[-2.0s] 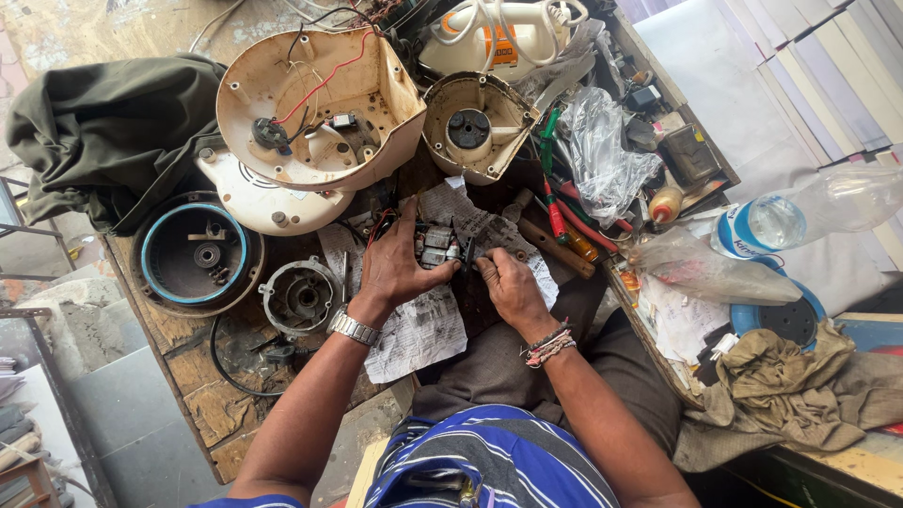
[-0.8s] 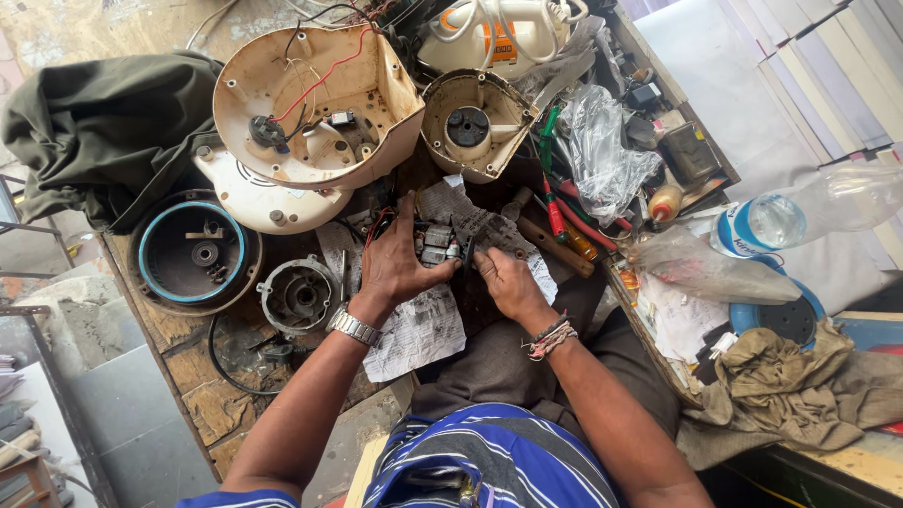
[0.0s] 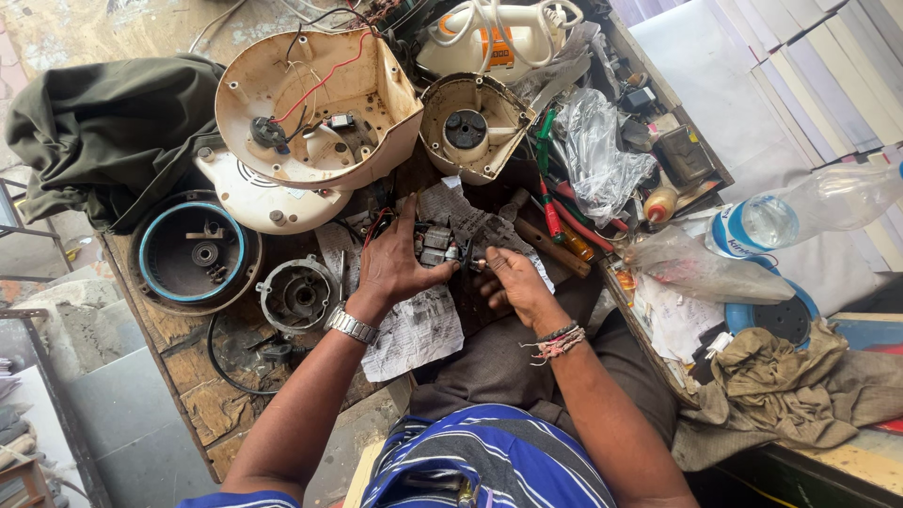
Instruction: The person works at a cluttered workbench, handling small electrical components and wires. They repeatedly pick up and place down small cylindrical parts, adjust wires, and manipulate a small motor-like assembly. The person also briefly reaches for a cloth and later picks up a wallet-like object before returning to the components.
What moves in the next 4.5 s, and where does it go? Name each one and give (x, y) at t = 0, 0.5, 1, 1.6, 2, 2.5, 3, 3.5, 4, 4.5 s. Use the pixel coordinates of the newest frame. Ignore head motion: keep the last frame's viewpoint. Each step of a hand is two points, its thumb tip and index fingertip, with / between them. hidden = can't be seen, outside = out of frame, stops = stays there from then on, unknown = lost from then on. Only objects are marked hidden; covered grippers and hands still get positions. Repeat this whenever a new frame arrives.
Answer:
small copper bushing: (478, 262) (480, 262) (481, 261) (480, 262) (478, 264) (481, 262) (484, 261) (511, 259) (521, 255) (516, 265)
left hand: (450, 268)/(406, 188) (450, 263)/(407, 185) (449, 268)/(406, 192) (456, 266)/(410, 195) (472, 280)/(421, 204) (472, 280)/(422, 201) (469, 275)/(418, 194) (466, 274)/(413, 194) (468, 274)/(415, 192) (472, 272)/(421, 191)
right hand: (490, 249)/(479, 266) (502, 252)/(476, 254) (501, 250)/(481, 256) (479, 266)/(478, 261) (478, 272)/(484, 270) (493, 274)/(489, 258) (485, 267)/(488, 263) (509, 272)/(513, 253) (517, 264)/(522, 248) (516, 282)/(521, 263)

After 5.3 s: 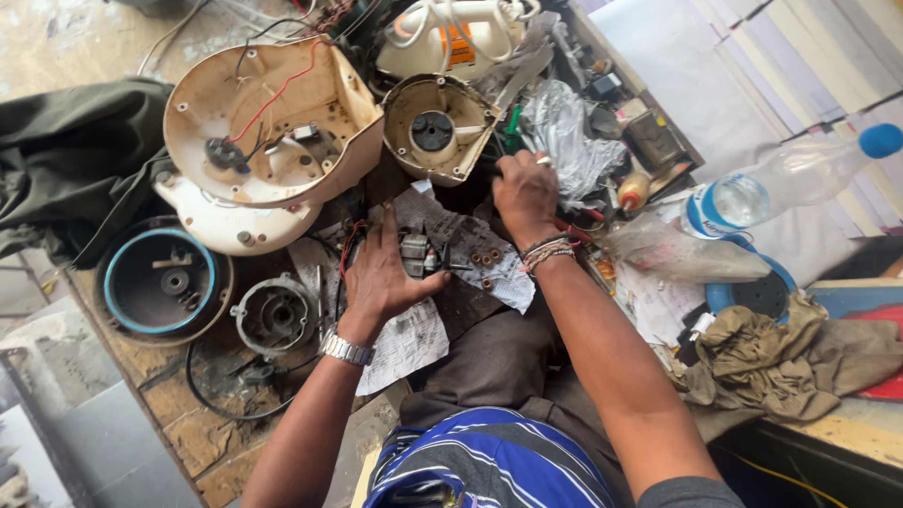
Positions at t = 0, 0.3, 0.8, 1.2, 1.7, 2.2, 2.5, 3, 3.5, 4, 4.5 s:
brown sandpaper piece: (497, 181) (500, 218) (471, 243) (452, 267) (452, 271) (455, 272) (454, 270) (478, 266) (462, 282) (450, 279) (448, 284)
right hand: (497, 177)/(502, 165) (512, 215)/(517, 201) (497, 251)/(497, 243) (467, 289)/(457, 264) (464, 296)/(456, 265) (463, 299)/(457, 267) (467, 311)/(457, 279) (493, 269)/(485, 253) (463, 277)/(458, 274) (457, 282)/(460, 279) (451, 291)/(452, 280)

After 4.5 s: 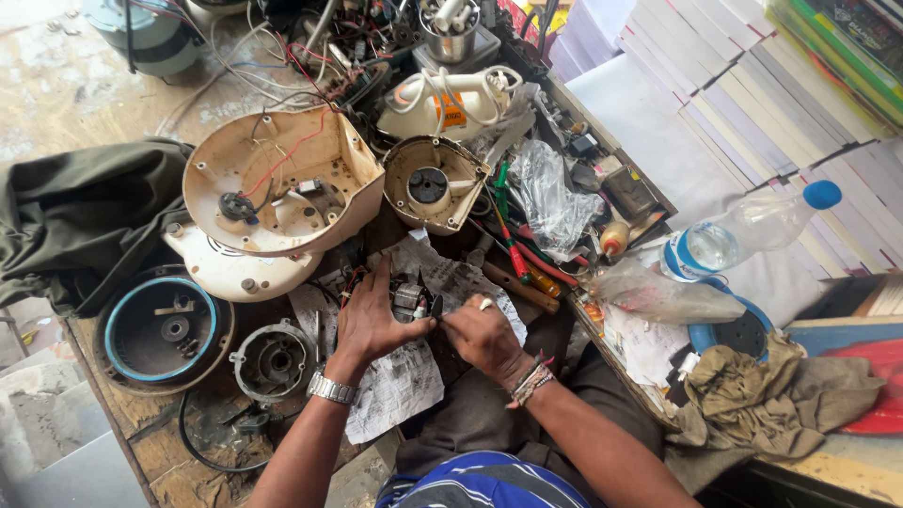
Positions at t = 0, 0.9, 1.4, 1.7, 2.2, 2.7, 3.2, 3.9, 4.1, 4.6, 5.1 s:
right hand: (446, 328)/(447, 318) (443, 328)/(446, 320) (443, 328)/(448, 319) (442, 322)/(447, 316) (437, 320)/(450, 313) (444, 320)/(450, 313) (443, 309)/(452, 315) (440, 313)/(451, 311) (439, 303)/(456, 310) (445, 310)/(453, 311) (446, 310)/(453, 310)

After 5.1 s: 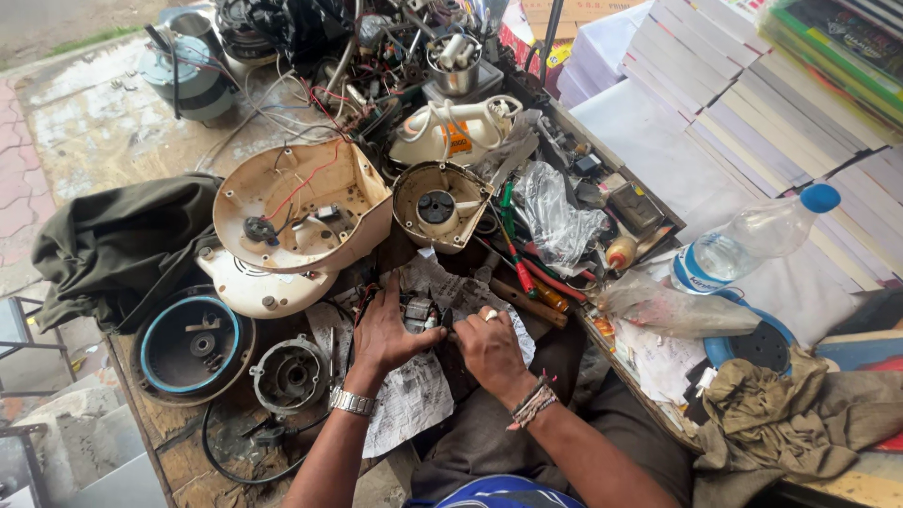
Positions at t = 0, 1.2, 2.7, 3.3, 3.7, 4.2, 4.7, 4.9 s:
brown sandpaper piece: (451, 329) (495, 315) (459, 331) (452, 334) (498, 316) (475, 254) stops
right hand: (455, 335)/(462, 335) (491, 307)/(491, 296) (452, 331)/(458, 330) (452, 341)/(455, 331) (490, 323)/(497, 316) (453, 336)/(458, 328) (462, 337)/(466, 331) (491, 334)/(495, 325)

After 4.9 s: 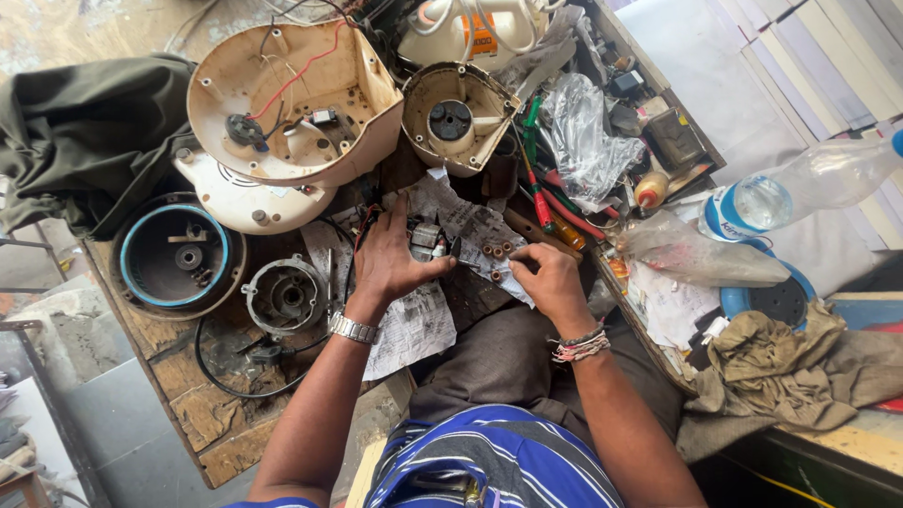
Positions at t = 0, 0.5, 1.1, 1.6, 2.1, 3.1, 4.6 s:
small copper bushing: (495, 275) (489, 264) (466, 263) (465, 263) hidden hidden hidden
right hand: (507, 268)/(512, 258) (489, 276)/(489, 260) (467, 275)/(469, 256) (459, 273)/(471, 256) (462, 256)/(471, 258) (465, 251)/(470, 277) (459, 254)/(462, 281)

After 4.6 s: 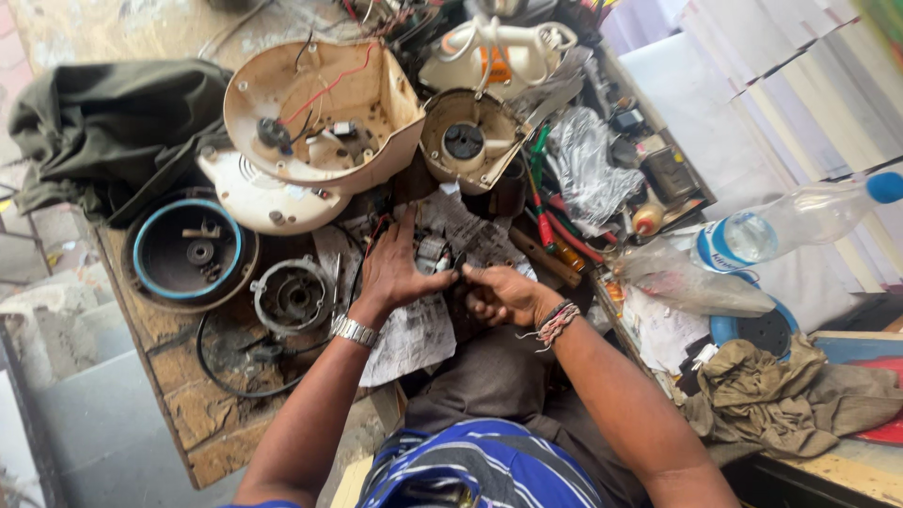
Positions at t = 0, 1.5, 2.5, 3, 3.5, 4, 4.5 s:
small copper bushing: hidden hidden (491, 279) (511, 276) hidden hidden hidden
brown sandpaper piece: (508, 196) (508, 196) (508, 196) (508, 196) (508, 196) (509, 259) (480, 280)
right hand: (468, 265)/(468, 291) (464, 286)/(475, 281) (483, 284)/(485, 270) (506, 284)/(514, 269) (527, 224)/(520, 200) (520, 260)/(522, 233) (474, 291)/(483, 265)

